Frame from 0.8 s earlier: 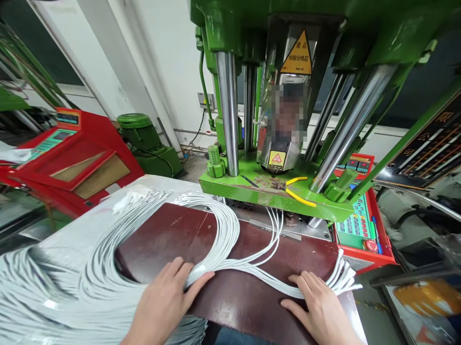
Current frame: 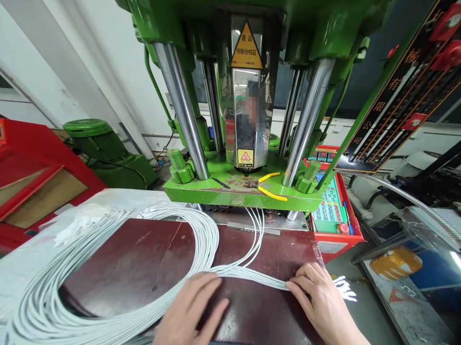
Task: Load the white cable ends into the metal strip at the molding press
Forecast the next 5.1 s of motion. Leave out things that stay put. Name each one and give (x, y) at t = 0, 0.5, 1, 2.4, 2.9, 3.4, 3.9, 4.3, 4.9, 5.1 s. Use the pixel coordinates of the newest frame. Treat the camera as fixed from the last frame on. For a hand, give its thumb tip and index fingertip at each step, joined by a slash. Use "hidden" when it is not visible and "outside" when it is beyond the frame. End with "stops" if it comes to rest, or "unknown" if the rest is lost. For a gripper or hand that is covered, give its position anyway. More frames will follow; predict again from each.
flat metal strip: (255, 228) (255, 228) (255, 228) (255, 228) (255, 228) (255, 228) (302, 236) (344, 279) (348, 287) (345, 287)
small bunch of white cables with bare plugs: (331, 286) (309, 285) (291, 251) (318, 315) (314, 326) (320, 309) (315, 310) (319, 315) (312, 307) (315, 310)
spare bunch of white cables: (340, 293) (313, 292) (298, 276) stops
left hand: (222, 303)/(223, 281) (274, 285)/(275, 284) (280, 267)/(272, 277) unknown
right hand: (292, 281)/(290, 282) (289, 245)/(285, 239) (351, 323)/(336, 312) (342, 271)/(320, 254) (336, 284)/(309, 270) (311, 229)/(299, 231) (307, 245)/(310, 241) (358, 287)/(337, 268) (364, 295)/(340, 272) (359, 294)/(338, 272)

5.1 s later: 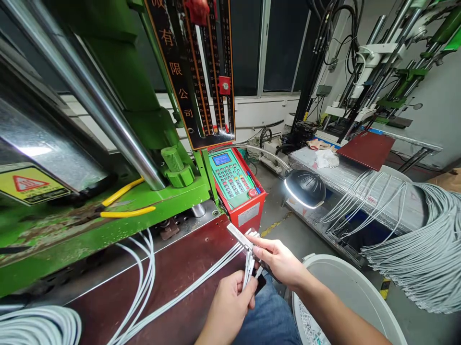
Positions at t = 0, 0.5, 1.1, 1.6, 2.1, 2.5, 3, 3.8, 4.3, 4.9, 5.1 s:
flat metal strip: (249, 245) (252, 243) (251, 243) (253, 241) (252, 241) (254, 242) (251, 241) (202, 242) (183, 261) (179, 263) (179, 263)
small bunch of white cables with bare plugs: (249, 272) (248, 272) (249, 271) (241, 272) (241, 273) (238, 275) (242, 273) (210, 275) (205, 280) (203, 275) (203, 275)
small bunch of white cables with molded plugs: (144, 258) (144, 258) (144, 258) (144, 258) (144, 258) (144, 258) (144, 258) (144, 258) (144, 258) (114, 271) (123, 264)
left hand: (258, 274)/(251, 297) (253, 270)/(244, 287) (253, 264)/(248, 276) (244, 261)/(240, 273) (242, 262)/(237, 273) (227, 254)/(225, 269) (228, 256)/(230, 271) (208, 296)/(208, 308) (102, 258)/(108, 256) (120, 250)/(132, 246) (124, 244)/(137, 242)
right hand: (251, 248)/(243, 237) (254, 243)/(244, 234) (255, 245)/(245, 235) (257, 242)/(247, 233) (255, 244)/(245, 234) (258, 242)/(246, 234) (254, 242)/(243, 234) (215, 246)/(200, 244) (191, 255)/(185, 256) (173, 242)/(171, 241) (172, 242)/(170, 241)

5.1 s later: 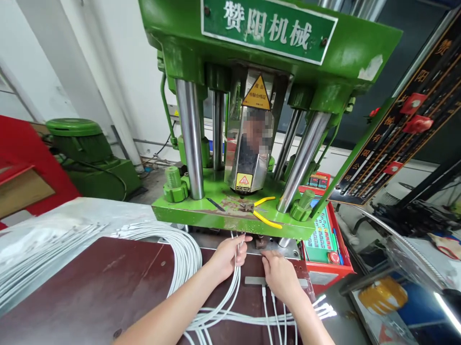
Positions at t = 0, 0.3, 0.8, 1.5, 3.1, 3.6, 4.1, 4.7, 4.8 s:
flat metal strip: hidden hidden hidden hidden hidden (246, 266) (259, 292) (269, 306) (265, 310)
small bunch of white cables with molded plugs: (238, 249) (236, 249) (236, 247) (236, 246) (231, 235) (253, 310) outside outside outside
white plastic runner scrap: hidden hidden hidden hidden hidden (252, 279) (273, 311) (277, 324) (276, 333)
left hand: (244, 236)/(250, 239) (242, 235)/(246, 240) (242, 236)/(246, 241) (242, 235)/(245, 240) (238, 245)/(247, 249) (226, 257)/(221, 292) (244, 268)/(247, 275) (262, 280)/(257, 288) (270, 285)/(263, 294)

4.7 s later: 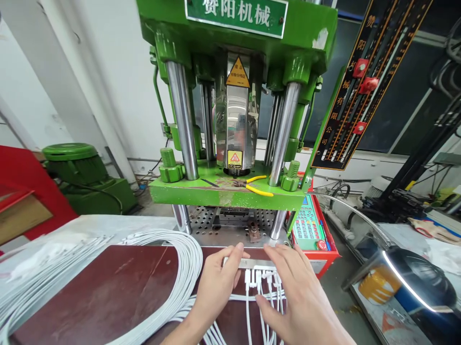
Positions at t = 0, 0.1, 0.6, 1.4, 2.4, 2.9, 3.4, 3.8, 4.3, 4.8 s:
flat metal strip: (254, 265) (251, 267) (274, 274) (303, 302) hidden hidden hidden (219, 237) (217, 235) (225, 237)
small bunch of white cables with bare plugs: (272, 309) (272, 309) (272, 309) (272, 309) (272, 309) (272, 309) (272, 309) (272, 309) (272, 309) (275, 298)
small bunch of white cables with molded plugs: (256, 300) (255, 304) (268, 308) (294, 343) outside (261, 234) (153, 238) stops
white plastic runner scrap: (259, 275) (259, 281) (353, 285) hidden hidden hidden hidden hidden hidden hidden
left hand: (247, 247)/(247, 259) (252, 248)/(252, 262) (257, 252)/(258, 270) (303, 277)/(301, 294) outside (213, 293)/(213, 289) (148, 243)/(137, 261) (204, 271)/(202, 262) (202, 258)/(197, 252) (263, 298)/(251, 313)
right hand: (268, 289)/(266, 248) (265, 290)/(259, 251) (341, 290)/(339, 273) (309, 318)/(306, 307) unknown

